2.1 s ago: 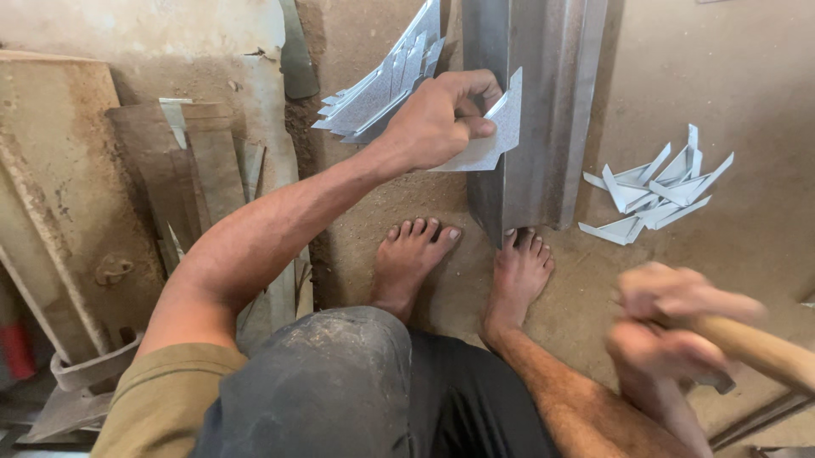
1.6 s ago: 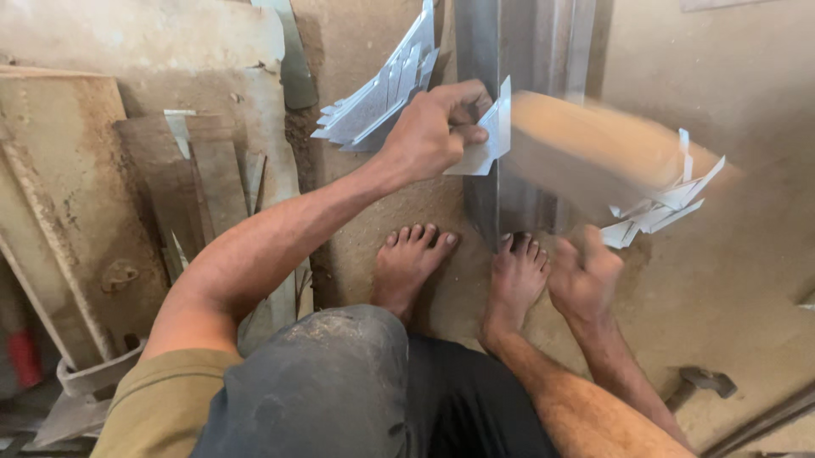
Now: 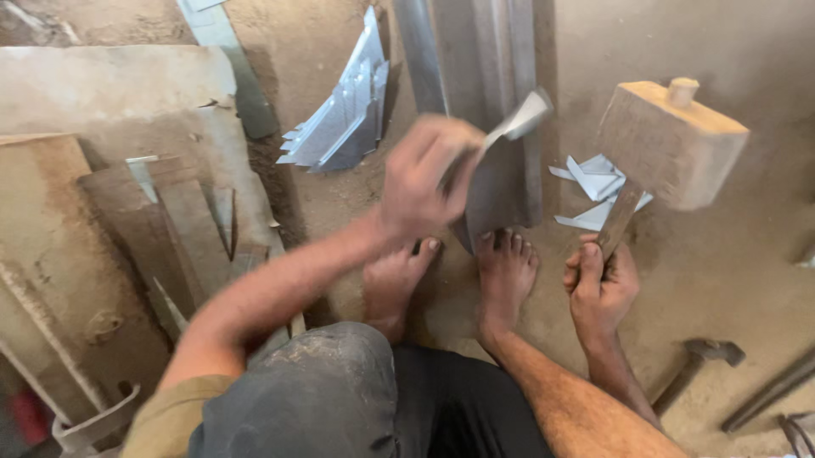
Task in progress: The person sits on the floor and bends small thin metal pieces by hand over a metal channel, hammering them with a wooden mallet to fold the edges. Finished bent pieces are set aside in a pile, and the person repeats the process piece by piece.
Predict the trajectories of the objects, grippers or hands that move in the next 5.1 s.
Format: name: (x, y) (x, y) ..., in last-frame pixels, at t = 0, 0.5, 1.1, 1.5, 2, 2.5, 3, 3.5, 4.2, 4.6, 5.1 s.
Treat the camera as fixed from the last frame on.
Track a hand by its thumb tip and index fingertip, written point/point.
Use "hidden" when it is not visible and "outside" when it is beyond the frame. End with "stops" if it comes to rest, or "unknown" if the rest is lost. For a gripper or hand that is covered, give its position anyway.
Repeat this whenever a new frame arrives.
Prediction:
wooden mallet: (665, 153) (625, 93) (640, 118) (573, 148) (562, 155) (619, 154) (573, 196) (657, 126) (534, 139) (633, 79) (781, 336)
triangular sheet metal piece: (520, 120) (514, 100) (513, 102) (513, 121) (479, 226) (439, 121) (440, 121) (439, 117) (436, 116) (442, 114) (449, 122)
left hand: (486, 150)/(481, 144) (499, 86)/(492, 69) (500, 79)/(490, 63) (500, 104)/(503, 81) (470, 203)/(471, 193) (420, 120)/(412, 113) (420, 119)/(407, 114) (420, 113)/(407, 108) (425, 115)/(413, 108) (425, 111)/(414, 104) (447, 123)/(420, 96)
right hand: (590, 243)/(584, 239) (594, 226)/(590, 204) (583, 240)/(586, 217) (577, 233)/(608, 206) (522, 229)/(532, 212) (585, 256)/(593, 240) (553, 250)/(555, 255) (590, 239)/(582, 240) (529, 230)/(548, 241) (578, 197)/(561, 225) (684, 311)/(635, 273)

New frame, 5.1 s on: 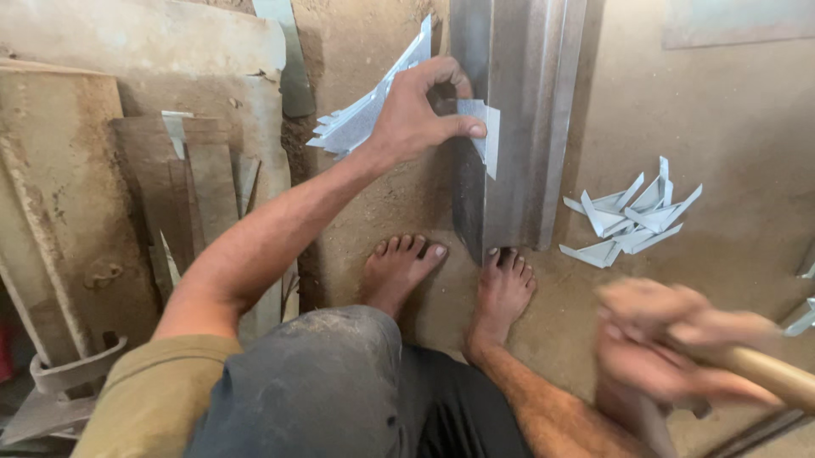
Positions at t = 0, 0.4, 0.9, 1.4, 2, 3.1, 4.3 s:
wooden mallet: (770, 375) (726, 204) (750, 177) (660, 150) (670, 165) (722, 239) (591, 162)
triangular sheet metal piece: (483, 134) (482, 129) (475, 130) (573, 110) (553, 135) (621, 176) hidden
left hand: (480, 134)/(459, 103) (485, 131)/(459, 99) (480, 134)/(458, 98) (549, 134)/(560, 111) (508, 171)/(519, 152) (549, 221)/(590, 190) (464, 157)/(472, 123)
right hand: (681, 343)/(636, 303) (618, 266)/(568, 259) (602, 231)/(557, 245) (601, 233)/(590, 221) (603, 247)/(605, 227) (614, 284)/(612, 276) (562, 259)/(554, 253)

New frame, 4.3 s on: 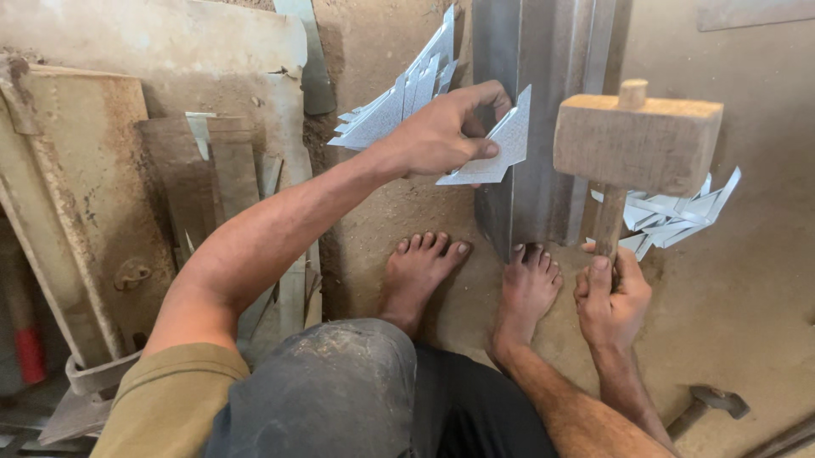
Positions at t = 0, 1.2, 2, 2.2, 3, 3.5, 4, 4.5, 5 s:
wooden mallet: (633, 153) (661, 140) (771, 115) (670, 144) (648, 122) outside (669, 124) (689, 148) (651, 171)
triangular sheet metal piece: (502, 148) (506, 145) (510, 135) (508, 135) (508, 130) (579, 102) (559, 105) (568, 107) (576, 247)
left hand: (497, 152)/(505, 116) (494, 146)/(504, 114) (502, 143)/(498, 120) (500, 143)/(494, 128) (509, 136)/(489, 146) (559, 72)/(561, 53) (547, 85)/(542, 67) (549, 82)/(547, 74) (541, 281)/(547, 249)
right hand: (600, 254)/(591, 248) (608, 245)/(603, 256) (643, 244)/(612, 252) (609, 246)/(584, 251) (591, 229)/(570, 250) (690, 258)/(694, 234) (621, 244)/(632, 218) (618, 249)/(638, 230) (568, 265)/(572, 257)

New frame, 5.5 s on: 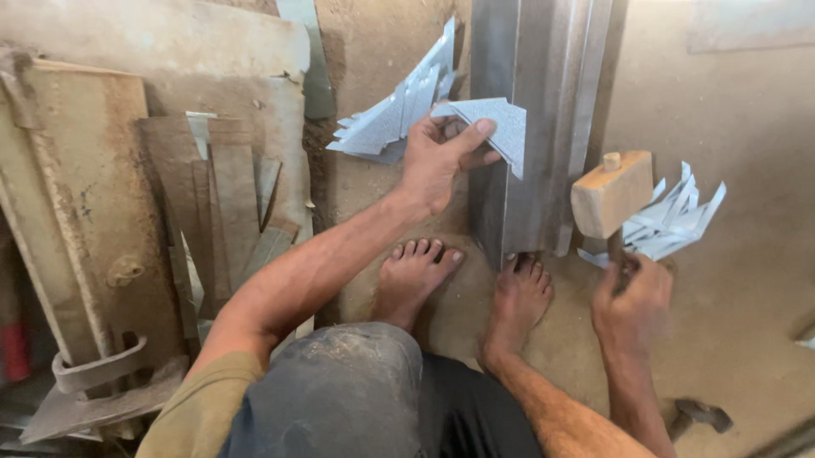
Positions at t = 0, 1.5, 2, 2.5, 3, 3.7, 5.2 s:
wooden mallet: (613, 201) (799, 275) (669, 151) (774, 172) (807, 190) (683, 169) (715, 244)
triangular sheet metal piece: (500, 127) (506, 124) (501, 122) (503, 123) (501, 129) (605, 137) hidden
left hand: (482, 123)/(482, 113) (484, 115)/(481, 111) (485, 112)/(483, 110) (488, 110)/(477, 87) (509, 124)/(483, 95) (594, 130)/(613, 104) (577, 215)/(617, 175)
right hand: (609, 262)/(632, 249) (632, 303)/(623, 283) (606, 257)/(592, 270) (669, 276)/(632, 276) (652, 257)/(599, 258) (619, 251)/(607, 242) (620, 291)/(619, 271)

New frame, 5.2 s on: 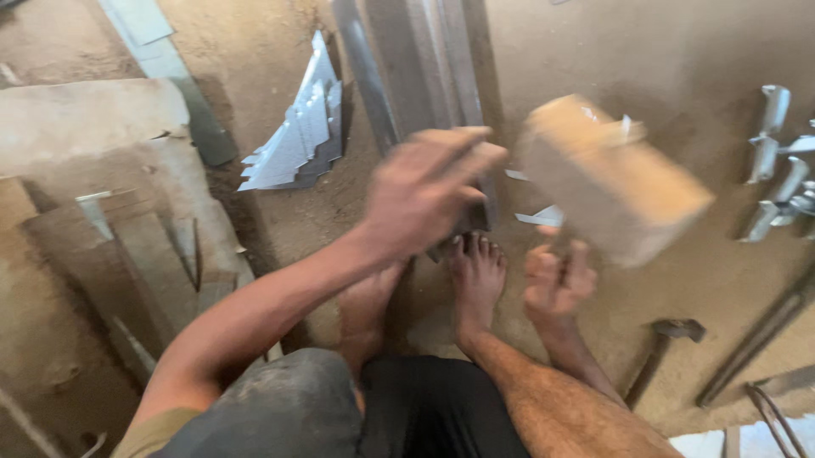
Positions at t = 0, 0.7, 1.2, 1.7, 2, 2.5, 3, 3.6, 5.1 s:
wooden mallet: (609, 184) (490, 154) (516, 138) (478, 112) (558, 113) (621, 110) (673, 210) (581, 95) (522, 109)
triangular sheet metal piece: hidden (341, 155) (390, 152) (391, 157) (394, 152) (398, 146) (399, 142) (397, 138) (450, 92)
left hand: (474, 194)/(490, 150) (342, 170)/(339, 153) (385, 152)/(392, 130) (386, 153)/(391, 129) (386, 153)/(391, 133) (387, 151)/(387, 130) (394, 147)/(386, 136) (394, 142)/(377, 139) (443, 77)/(426, 36)
right hand: (547, 250)/(543, 231) (502, 252)/(497, 235) (511, 235)/(505, 235) (511, 215)/(513, 214) (541, 226)/(530, 240) (558, 229)/(542, 237) (540, 221)/(521, 233) (525, 206)/(503, 231) (524, 220)/(533, 197)

